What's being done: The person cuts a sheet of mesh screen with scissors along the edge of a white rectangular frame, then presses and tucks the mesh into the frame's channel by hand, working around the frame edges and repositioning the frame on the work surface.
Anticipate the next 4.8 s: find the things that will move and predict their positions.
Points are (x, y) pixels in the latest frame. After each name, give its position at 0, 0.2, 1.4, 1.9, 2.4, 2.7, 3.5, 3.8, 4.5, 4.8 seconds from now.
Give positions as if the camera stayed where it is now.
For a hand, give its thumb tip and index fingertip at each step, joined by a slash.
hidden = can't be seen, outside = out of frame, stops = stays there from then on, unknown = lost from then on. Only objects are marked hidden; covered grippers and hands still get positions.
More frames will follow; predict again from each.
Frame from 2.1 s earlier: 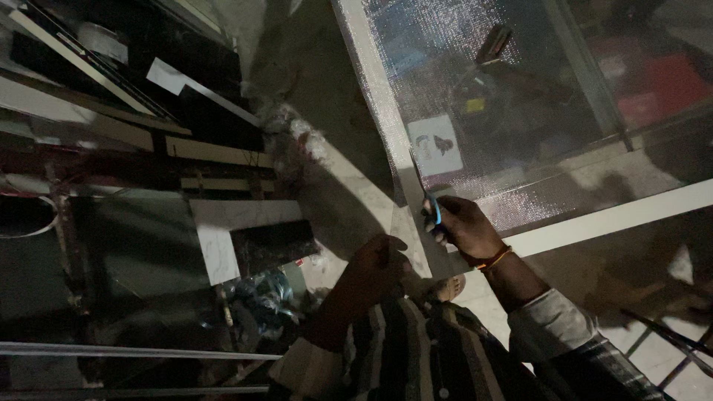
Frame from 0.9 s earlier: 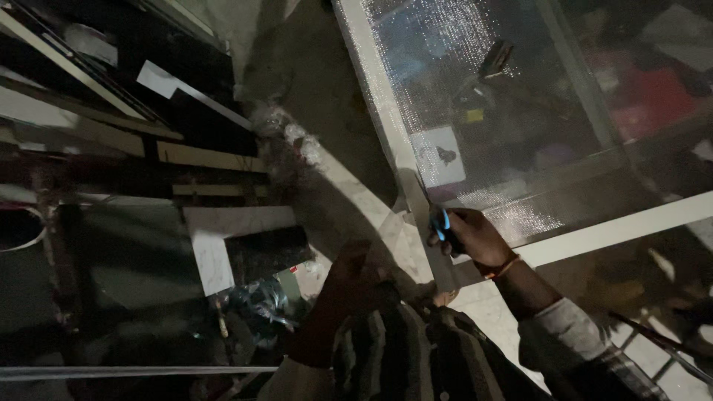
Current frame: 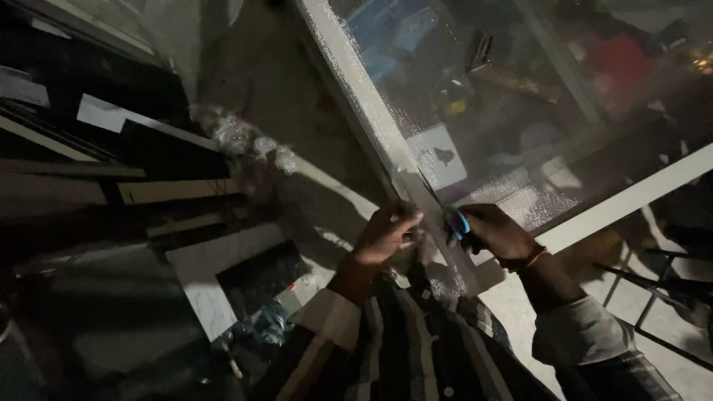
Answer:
blue-handled scissors: (449, 214) (449, 211) (434, 203) (435, 206) (439, 212) (431, 195) (418, 177) (416, 175) (415, 166) (407, 147)
strip of mesh screen: (423, 228) (419, 235) (413, 237) (414, 237) (396, 241) (395, 247) (403, 249) (402, 238) (388, 242) (389, 244)
left hand: (419, 213)/(418, 221) (410, 226)/(414, 215) (413, 233)/(419, 226) (415, 234)/(417, 234) (400, 237)/(404, 227) (401, 246)/(401, 246) (406, 248)/(403, 251) (400, 240)/(406, 225) (391, 244)/(384, 253) (381, 243)/(384, 238)
right hand: (460, 213)/(450, 229) (455, 206)/(448, 225) (438, 209)/(430, 208) (439, 215)/(433, 216) (442, 213)/(436, 217) (435, 191)/(435, 210) (423, 185)/(421, 193) (418, 184)/(417, 188) (420, 166)/(419, 188) (409, 143)/(411, 168)

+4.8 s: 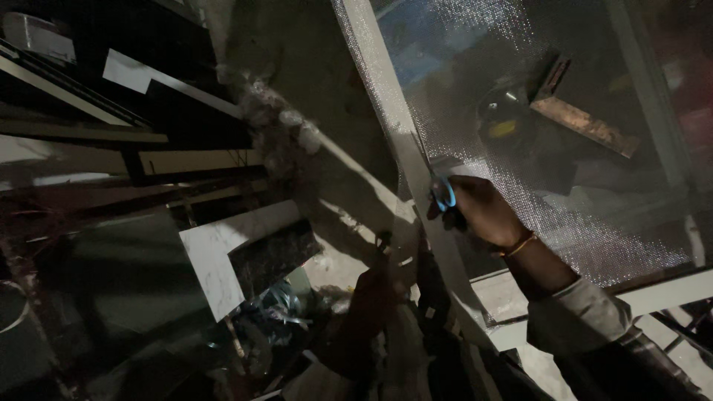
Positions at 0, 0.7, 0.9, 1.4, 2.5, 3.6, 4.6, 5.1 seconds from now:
blue-handled scissors: (438, 185) (432, 180) (431, 179) (433, 181) (423, 145) (420, 141) (421, 160) (432, 168)
strip of mesh screen: (401, 278) (398, 279) (397, 277) (389, 272) (378, 268) (350, 248) (356, 113) (298, 135)
left hand: (392, 277)/(397, 271) (405, 286)/(400, 281) (399, 284)/(403, 274) (392, 278)/(396, 256) (378, 284)/(385, 269) (329, 266)/(343, 257) (356, 155)/(365, 127) (375, 115)/(379, 113)
right hand: (441, 185)/(438, 207) (429, 190)/(431, 204) (434, 190)/(429, 197) (442, 184)/(429, 195) (435, 145)/(423, 167) (421, 138)/(417, 158) (420, 156)/(411, 164) (433, 168)/(420, 184)

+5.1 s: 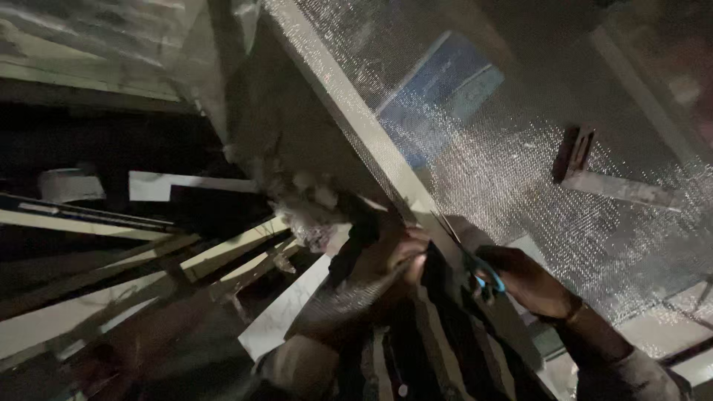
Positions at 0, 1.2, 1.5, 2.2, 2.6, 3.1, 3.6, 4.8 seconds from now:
blue-handled scissors: (477, 264) (458, 240) (457, 241) (455, 231) (450, 229) (451, 225) (448, 226) (435, 204)
strip of mesh screen: (356, 292) (321, 334) (330, 316) (327, 316) (315, 322) (309, 326) (314, 322) (294, 349)
left hand: (423, 259)/(423, 248) (418, 298)/(422, 281) (419, 281)/(427, 262) (407, 293)/(409, 276) (416, 295)/(412, 278) (402, 294)/(410, 277) (413, 303)/(411, 284) (374, 308)/(374, 286)
right hand: (481, 269)/(468, 277) (469, 244)/(457, 255) (475, 257)/(459, 255) (462, 233)/(452, 241) (465, 235)/(447, 232) (463, 229)/(445, 232) (459, 232)/(444, 232) (440, 207)/(434, 217)

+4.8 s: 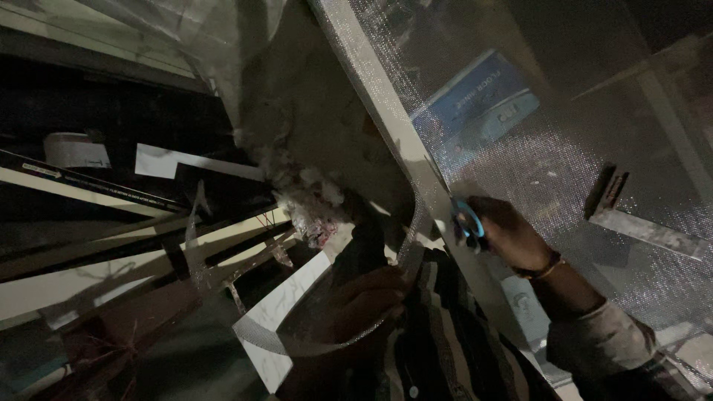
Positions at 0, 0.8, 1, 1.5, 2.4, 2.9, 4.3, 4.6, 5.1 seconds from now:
blue-handled scissors: (462, 214) (454, 199) (453, 198) (461, 203) (437, 166) (434, 165) (439, 163) (434, 136) (432, 147)
strip of mesh screen: (312, 346) (305, 354) (303, 356) (317, 349) (338, 348) (347, 257) (327, 121) (335, 125) (341, 138)
left hand: (395, 312)/(399, 291) (391, 326)/(396, 298) (377, 321)/(391, 303) (334, 293)/(360, 276) (362, 326)/(372, 305) (326, 282)/(334, 275) (384, 158)/(377, 147) (389, 159)/(387, 144) (391, 172)/(391, 161)
right hand: (469, 218)/(458, 227) (454, 208)/(452, 215) (458, 207)/(450, 209) (481, 204)/(456, 216) (445, 161)/(436, 178) (437, 170)/(433, 176) (449, 157)/(434, 172) (451, 133)/(435, 156) (440, 141)/(432, 165)

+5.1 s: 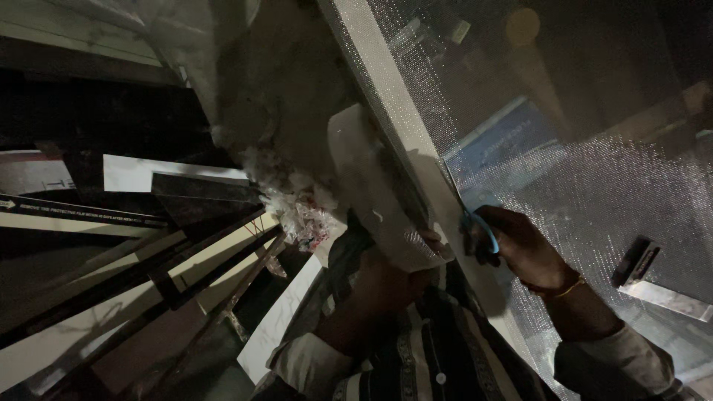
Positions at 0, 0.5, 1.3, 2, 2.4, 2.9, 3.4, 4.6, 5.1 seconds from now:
blue-handled scissors: (472, 224) (471, 223) (467, 211) (456, 188) (454, 186) (452, 193) (450, 173) (444, 161) (439, 140)
strip of mesh screen: (377, 217) (366, 227) (351, 257) (365, 248) (352, 253) (347, 223) (338, 225) (325, 222) (319, 232)
left hand: (436, 262)/(435, 249) (431, 269)/(434, 250) (415, 266)/(410, 252) (413, 270)/(419, 259) (407, 259)/(407, 253) (428, 203)/(409, 162) (406, 203)/(396, 170) (362, 192)/(372, 186) (377, 196)/(385, 179)
right hand: (486, 227)/(467, 236) (490, 235)/(469, 233) (491, 221)/(461, 223) (471, 192)/(450, 198) (455, 194)/(452, 201) (454, 202)/(450, 203) (466, 174)/(447, 189) (459, 169)/(442, 171) (448, 136)/(437, 161)

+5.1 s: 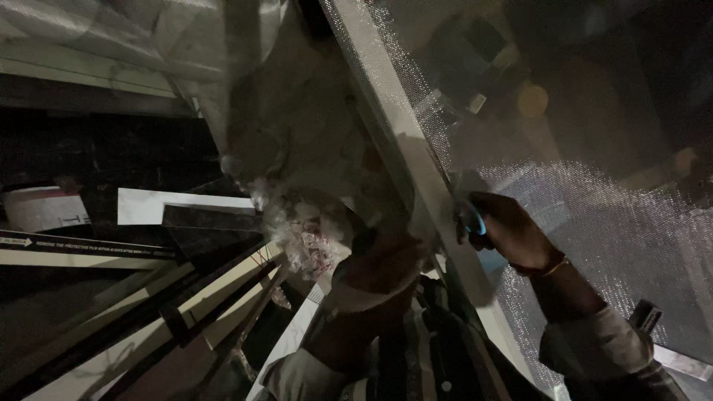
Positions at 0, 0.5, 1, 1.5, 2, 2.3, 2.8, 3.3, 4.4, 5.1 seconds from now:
blue-handled scissors: (465, 209) (458, 196) (455, 198) (456, 200) (452, 175) (450, 175) (444, 178) (443, 175) (425, 145) (420, 140)
strip of mesh screen: (356, 296) (349, 298) (343, 298) (355, 241) (331, 268) (340, 244) (318, 244) (307, 259) (297, 259) (285, 239)
left hand: (411, 264)/(417, 246) (417, 268)/(417, 249) (404, 265)/(401, 242) (429, 194)/(428, 172) (421, 202)/(424, 186) (417, 206)/(420, 187) (401, 201)/(404, 182) (388, 190)/(390, 214) (361, 212)/(384, 199) (336, 226)/(340, 212)
right hand: (476, 210)/(460, 225) (476, 207)/(451, 208) (460, 206)/(451, 208) (459, 208)/(451, 210) (473, 178)/(448, 182) (462, 173)/(444, 186) (455, 189)/(442, 176) (455, 177)/(433, 184) (437, 152)/(422, 157) (432, 143)/(418, 156)

